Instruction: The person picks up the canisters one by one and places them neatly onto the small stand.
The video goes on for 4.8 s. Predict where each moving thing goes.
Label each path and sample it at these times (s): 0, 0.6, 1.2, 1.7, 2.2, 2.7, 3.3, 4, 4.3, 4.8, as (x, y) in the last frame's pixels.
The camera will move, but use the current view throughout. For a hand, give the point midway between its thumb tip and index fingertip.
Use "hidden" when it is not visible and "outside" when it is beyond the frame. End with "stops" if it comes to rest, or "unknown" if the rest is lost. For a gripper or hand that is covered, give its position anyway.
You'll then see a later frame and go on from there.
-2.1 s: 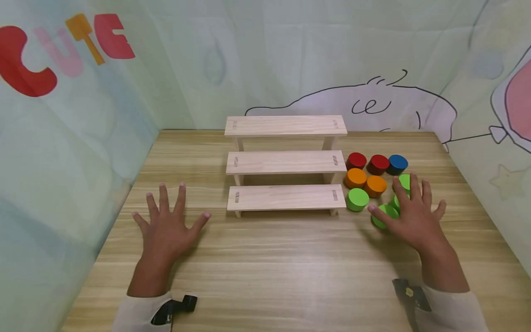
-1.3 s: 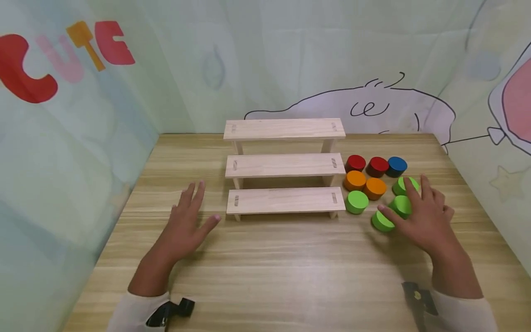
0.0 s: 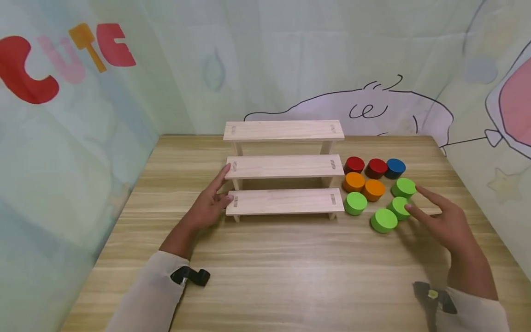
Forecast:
round green canister: (400, 208) (400, 208) (400, 208) (402, 207) (405, 203) (410, 190) (403, 176) (367, 145) (338, 131) (294, 124)
right hand: (398, 194) (393, 205) (392, 208) (393, 207) (397, 201) (403, 190) (396, 177) (360, 146) (332, 132) (287, 125)

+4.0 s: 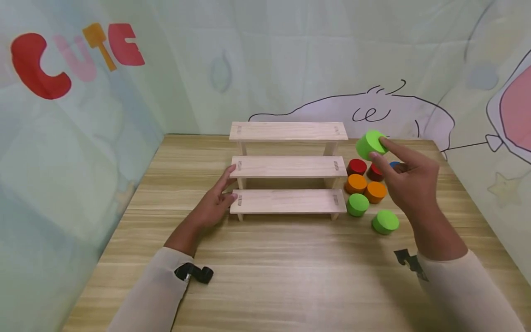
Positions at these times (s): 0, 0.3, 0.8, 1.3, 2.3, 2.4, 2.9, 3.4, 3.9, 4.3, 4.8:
round green canister: (372, 146) (344, 132) (301, 125) (271, 122) (249, 122) stops
right hand: (364, 147) (337, 134) (292, 125) (261, 123) (239, 122) (239, 122) (240, 123) (248, 121) (267, 124) (299, 134) (342, 156)

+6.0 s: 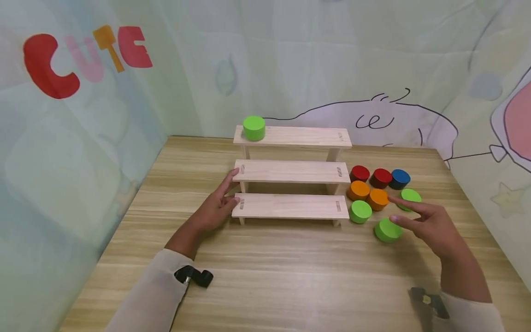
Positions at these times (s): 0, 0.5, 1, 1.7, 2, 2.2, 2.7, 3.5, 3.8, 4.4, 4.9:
round green canister: (388, 230) (388, 230) (388, 230) (388, 230) (388, 230) (388, 229) (391, 223) (397, 201) (398, 191) (390, 170) (378, 137)
right hand: (377, 205) (377, 218) (375, 227) (375, 229) (375, 227) (376, 226) (379, 219) (385, 198) (387, 188) (379, 167) (366, 135)

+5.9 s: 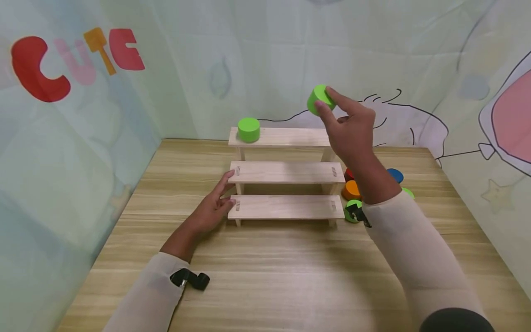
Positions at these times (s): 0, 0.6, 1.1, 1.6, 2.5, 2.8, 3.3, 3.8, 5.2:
round green canister: (322, 101) (297, 117) (291, 127) (291, 129) stops
right hand: (312, 96) (285, 114) (277, 125) (276, 126) (275, 127) (278, 128) (286, 130) (315, 145) (345, 196)

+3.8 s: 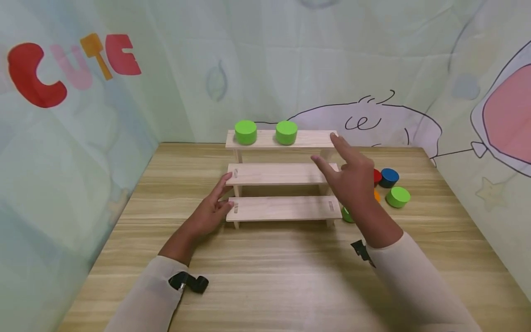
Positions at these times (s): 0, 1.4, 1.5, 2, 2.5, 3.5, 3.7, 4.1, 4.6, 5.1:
round green canister: (347, 214) (347, 214) (347, 214) (347, 214) (353, 211) (352, 211) (355, 208) (359, 199) (368, 184) (370, 174)
right hand: (311, 146) (343, 196) (341, 200) (339, 208) (339, 211) (339, 212) (342, 209) (347, 198) (357, 186) (358, 176)

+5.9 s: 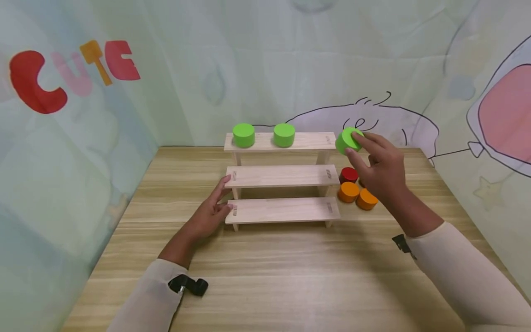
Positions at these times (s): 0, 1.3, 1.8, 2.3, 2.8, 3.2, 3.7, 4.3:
round green canister: (349, 141) (317, 133) stops
right hand: (338, 142) (305, 132) (305, 132) (310, 132) (336, 126) (353, 131) (367, 149) (379, 168)

